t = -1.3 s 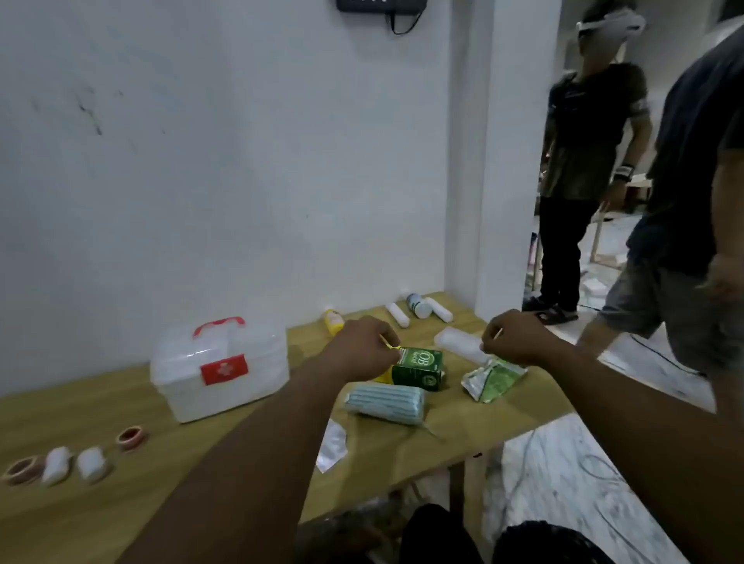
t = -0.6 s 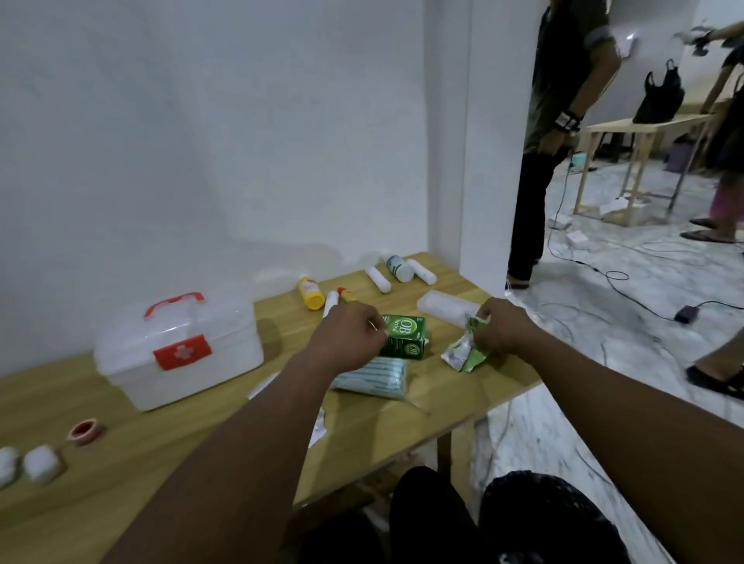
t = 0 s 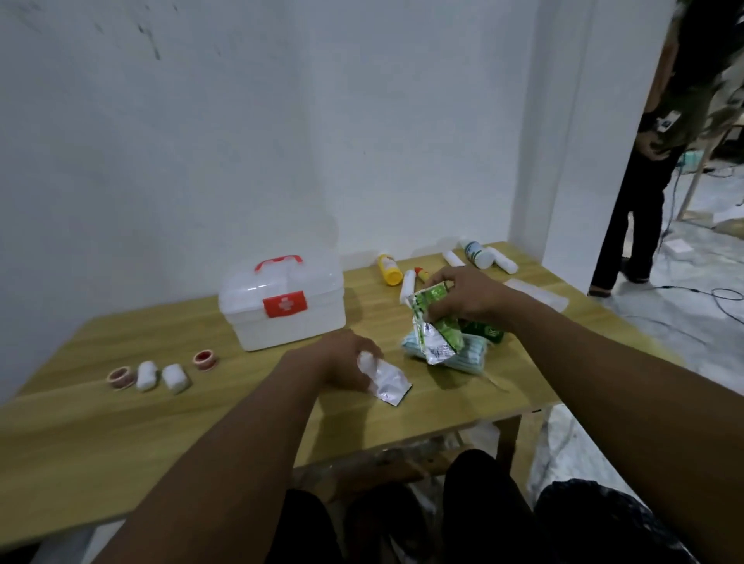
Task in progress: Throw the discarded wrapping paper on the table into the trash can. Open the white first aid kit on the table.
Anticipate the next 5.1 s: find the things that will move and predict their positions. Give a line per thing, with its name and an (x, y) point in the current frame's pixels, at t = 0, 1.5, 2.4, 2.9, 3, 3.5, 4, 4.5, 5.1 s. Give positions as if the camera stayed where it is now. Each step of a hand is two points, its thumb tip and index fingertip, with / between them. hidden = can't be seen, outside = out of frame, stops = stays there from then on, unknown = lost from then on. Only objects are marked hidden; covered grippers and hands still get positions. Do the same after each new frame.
green and silver foil wrapper: (435, 324) outside hidden hidden hidden hidden hidden hidden hidden
white crumpled wrapper: (385, 378) (632, 531) hidden hidden hidden hidden hidden hidden hidden
white first aid kit with clear lid and red handle: (284, 303) (284, 303) (284, 303) (284, 303) (284, 303) (288, 302) (288, 304) (288, 303) (300, 304)
left hand: (379, 395)/(381, 358) (633, 534)/(626, 528) (673, 435)/(646, 437) (374, 266)/(375, 270) (312, 264)/(310, 263) (260, 286)/(237, 285) (279, 290)/(249, 290) (269, 293)/(244, 288) (250, 272)/(234, 266)
right hand: (426, 323)/(427, 296) (665, 551)/(674, 539) (683, 417)/(675, 413) (429, 269)/(427, 266) (372, 276)/(374, 260) (298, 278)/(328, 254) (304, 280)/(315, 294) (298, 283)/(328, 263) (292, 263)/(319, 251)

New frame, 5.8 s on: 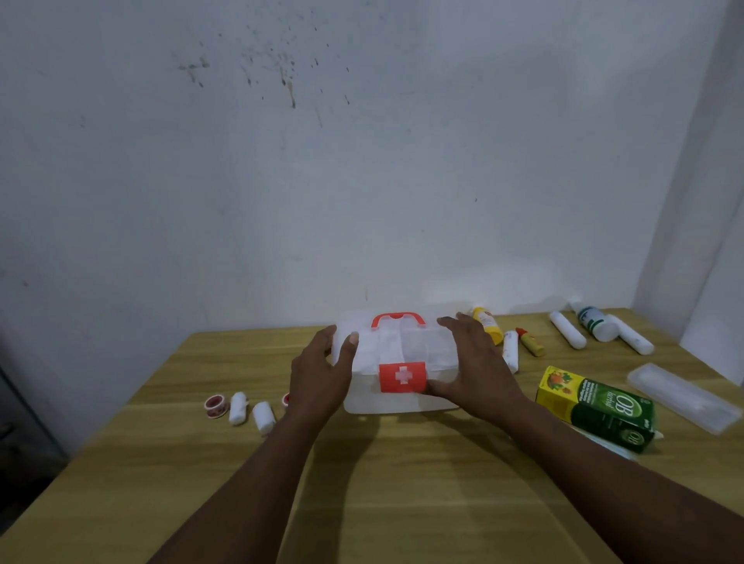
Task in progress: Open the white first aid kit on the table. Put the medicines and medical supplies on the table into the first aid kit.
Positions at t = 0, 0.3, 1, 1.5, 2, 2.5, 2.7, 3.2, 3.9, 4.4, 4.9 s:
white first aid kit with clear lid and red handle: (399, 366) (398, 365) (402, 373) (398, 381) (404, 385) stops
green and yellow medicine box: (596, 407) (596, 407) (596, 407) (596, 407) (596, 407) (584, 373) (540, 312) (417, 365) (411, 375) (419, 378) (419, 378)
clear flat plastic case: (684, 397) (684, 397) (684, 397) (684, 397) (684, 397) (684, 397) (684, 397) (684, 397) (684, 397) (675, 390) (667, 384)
left hand: (354, 332)/(336, 323) (344, 315)/(337, 309) (310, 252)/(327, 289) (338, 297)/(340, 326) (520, 320)/(514, 328) (544, 356)/(536, 358) (482, 303)/(481, 309) (357, 340)/(349, 330) (352, 343)/(338, 335) (458, 310)/(447, 302) (625, 387)/(616, 390)
right hand: (415, 384)/(441, 319) (417, 345)/(442, 317) (431, 234)/(441, 266) (427, 301)/(444, 314) (567, 363)/(582, 356) (594, 393)/(593, 357) (549, 328)/(547, 293) (423, 365)/(420, 337) (412, 336)/(417, 341) (525, 312)/(527, 315) (683, 416)/(680, 384)

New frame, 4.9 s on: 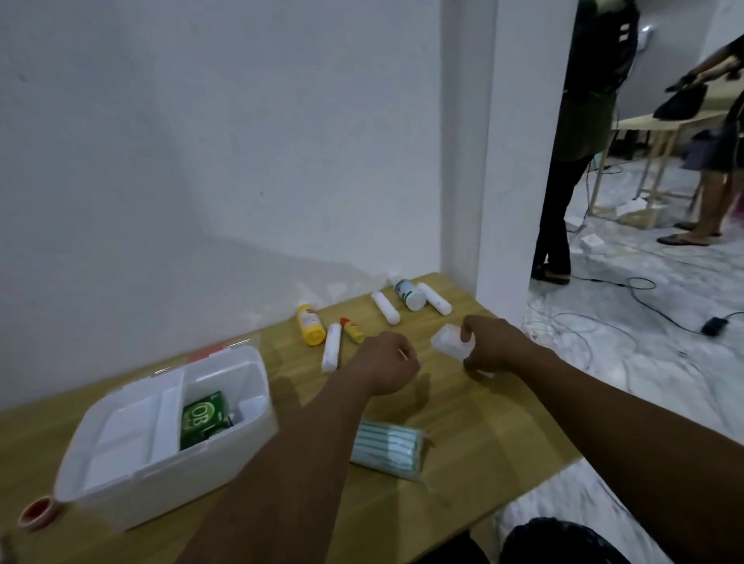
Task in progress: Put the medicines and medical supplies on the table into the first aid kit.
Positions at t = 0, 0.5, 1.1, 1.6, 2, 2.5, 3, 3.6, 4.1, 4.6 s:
clear flat plastic case: (456, 343) (315, 313) (202, 406) hidden hidden hidden hidden hidden hidden hidden
pack of blue face masks: (384, 449) (384, 449) (384, 449) (384, 449) (384, 449) (384, 428) (242, 368) (221, 411) (215, 418) hidden
left hand: (420, 359)/(416, 363) (270, 323)/(277, 324) (102, 408)/(107, 404) (106, 412)/(109, 404) (152, 381)/(150, 370) (318, 403)/(322, 402) (147, 353)/(159, 349) (101, 400)/(102, 391) (111, 407)/(107, 399) (189, 352)/(186, 340)
right hand: (468, 369)/(465, 339) (338, 332)/(326, 301) (214, 422)/(202, 394) (200, 380)/(207, 379) (246, 352)/(240, 354) (370, 453)/(371, 408) (231, 382)/(219, 356) (195, 430)/(216, 407) (205, 409)/(201, 413) (282, 319)/(278, 325)

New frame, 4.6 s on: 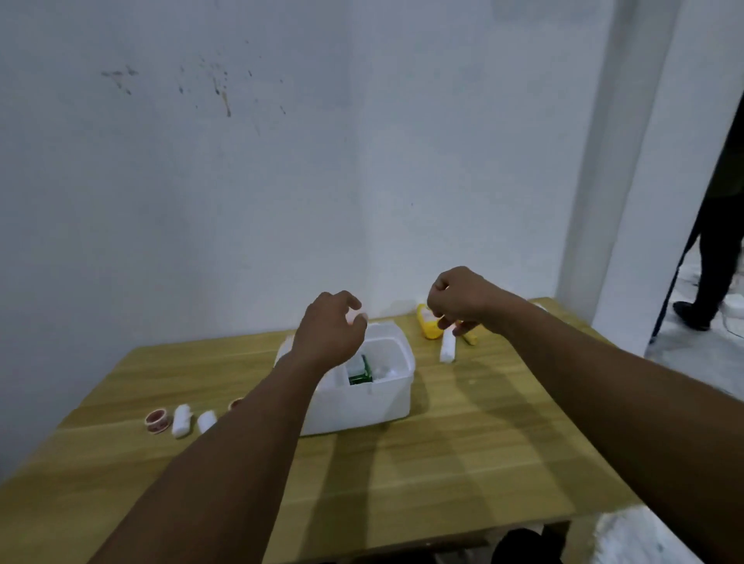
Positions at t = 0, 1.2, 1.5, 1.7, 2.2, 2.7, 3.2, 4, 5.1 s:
yellow bottle with white cap: (428, 321) (428, 316) (417, 268) (379, 279) (366, 335) (390, 358) stops
white bottle with green label: hidden (516, 304) (488, 254) (422, 266) (387, 350) hidden hidden hidden hidden
long white bandage roll: (448, 344) (448, 344) (448, 344) (448, 344) (448, 344) (448, 344) (448, 344) (472, 287) (511, 301)
long white bandage roll: (500, 319) (500, 319) (500, 319) (500, 319) (500, 319) (500, 319) (500, 319) (500, 319) (518, 300)
long white bandage roll: (550, 319) (550, 319) (550, 319) (550, 319) (550, 319) (550, 319) (550, 319) (550, 319) (530, 303)
left hand: (364, 313)/(358, 305) (445, 299)/(424, 296) (430, 264)/(413, 261) (388, 276)/(371, 262) (373, 331)/(359, 313) (401, 362)/(389, 341) (453, 305)/(437, 302) (438, 289)/(437, 271) (449, 288)/(445, 273)
right hand: (438, 300)/(432, 305) (502, 292)/(514, 282) (473, 250)/(490, 234) (410, 258)/(425, 241) (379, 342)/(380, 328) (410, 322)/(407, 310) (484, 304)/(487, 302) (465, 287)/(484, 297) (515, 308)/(524, 305)

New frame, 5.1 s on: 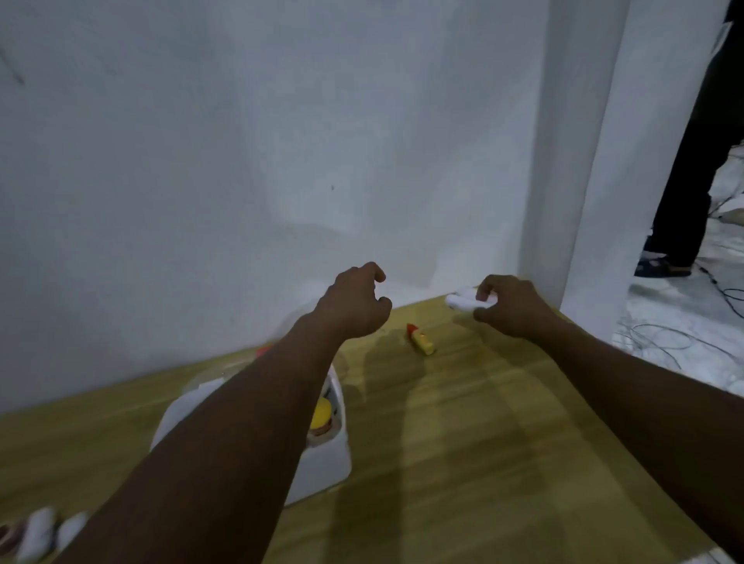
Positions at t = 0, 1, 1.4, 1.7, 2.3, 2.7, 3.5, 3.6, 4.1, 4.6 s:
long white bandage roll: (465, 302) (280, 433) (295, 433) hidden hidden hidden hidden hidden hidden hidden
small yellow tube with red cap: (421, 340) (421, 340) (421, 340) (418, 338) (414, 335) (355, 296) (321, 364) (316, 374) (291, 424) (291, 424)
left hand: (386, 298)/(381, 276) (224, 351)/(225, 317) (245, 359)/(245, 325) (260, 350)/(262, 320) (356, 308)/(365, 302) (312, 305)/(322, 295) (201, 400)/(202, 377) (201, 402)/(201, 379) (159, 408)/(166, 388) outside
right hand: (471, 309)/(481, 304) (296, 444)/(276, 401) (305, 428)/(293, 421) (297, 390)/(282, 376) (410, 344)/(415, 325) (352, 302)/(353, 286) (281, 422)/(273, 415) (281, 434)/(281, 420) (244, 387)/(240, 394) (32, 515)/(28, 505)

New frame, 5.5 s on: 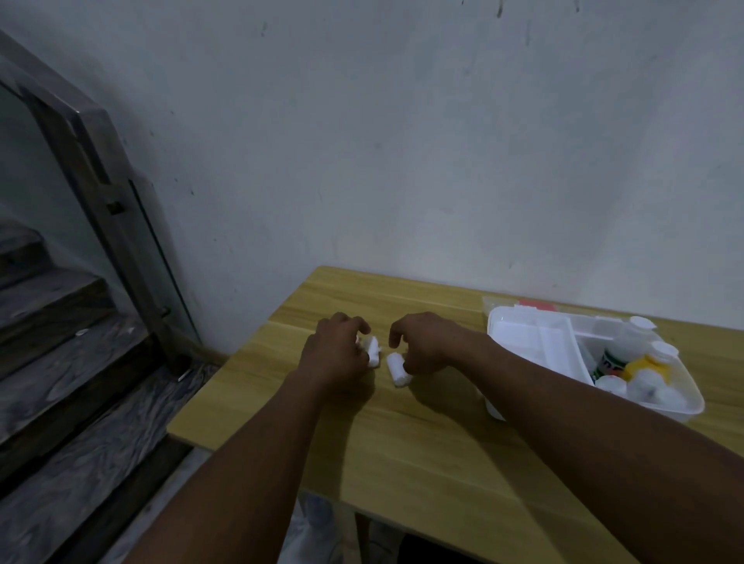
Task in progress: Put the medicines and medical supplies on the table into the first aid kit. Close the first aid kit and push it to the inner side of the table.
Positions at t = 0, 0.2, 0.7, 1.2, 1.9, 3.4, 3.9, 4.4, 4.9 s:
white first aid kit with clear lid and red handle: (587, 370) (587, 370) (587, 370) (587, 370) (587, 370) (587, 370) (587, 370) (590, 370) (628, 397)
small white gauze roll: (398, 369) (396, 371) hidden hidden hidden hidden (499, 380) (499, 380) hidden
small white gauze roll: (372, 351) (372, 351) (372, 351) (396, 305) (486, 302) hidden (495, 361) (495, 361) hidden
red and white tape roll: hidden hidden (345, 348) (353, 353) hidden hidden (491, 339) (491, 339) hidden
red and white tape roll: (427, 359) (427, 359) (427, 359) (427, 359) (441, 357) (516, 320) (515, 328) (515, 328) hidden
left hand: (364, 348)/(367, 328) (360, 346)/(363, 329) (349, 345)/(343, 349) (359, 354)/(352, 349) (453, 369)/(451, 348) (535, 326)/(528, 309) (507, 274)/(472, 287) (497, 245)/(493, 270) (506, 284)/(499, 312)
right hand: (405, 369)/(391, 344) (389, 377)/(385, 346) (381, 344)/(382, 333) (389, 307)/(405, 300) (495, 313)/(499, 301) (600, 310)/(589, 303) (626, 279)/(639, 299) (650, 269)/(634, 273) (664, 317)/(661, 324)

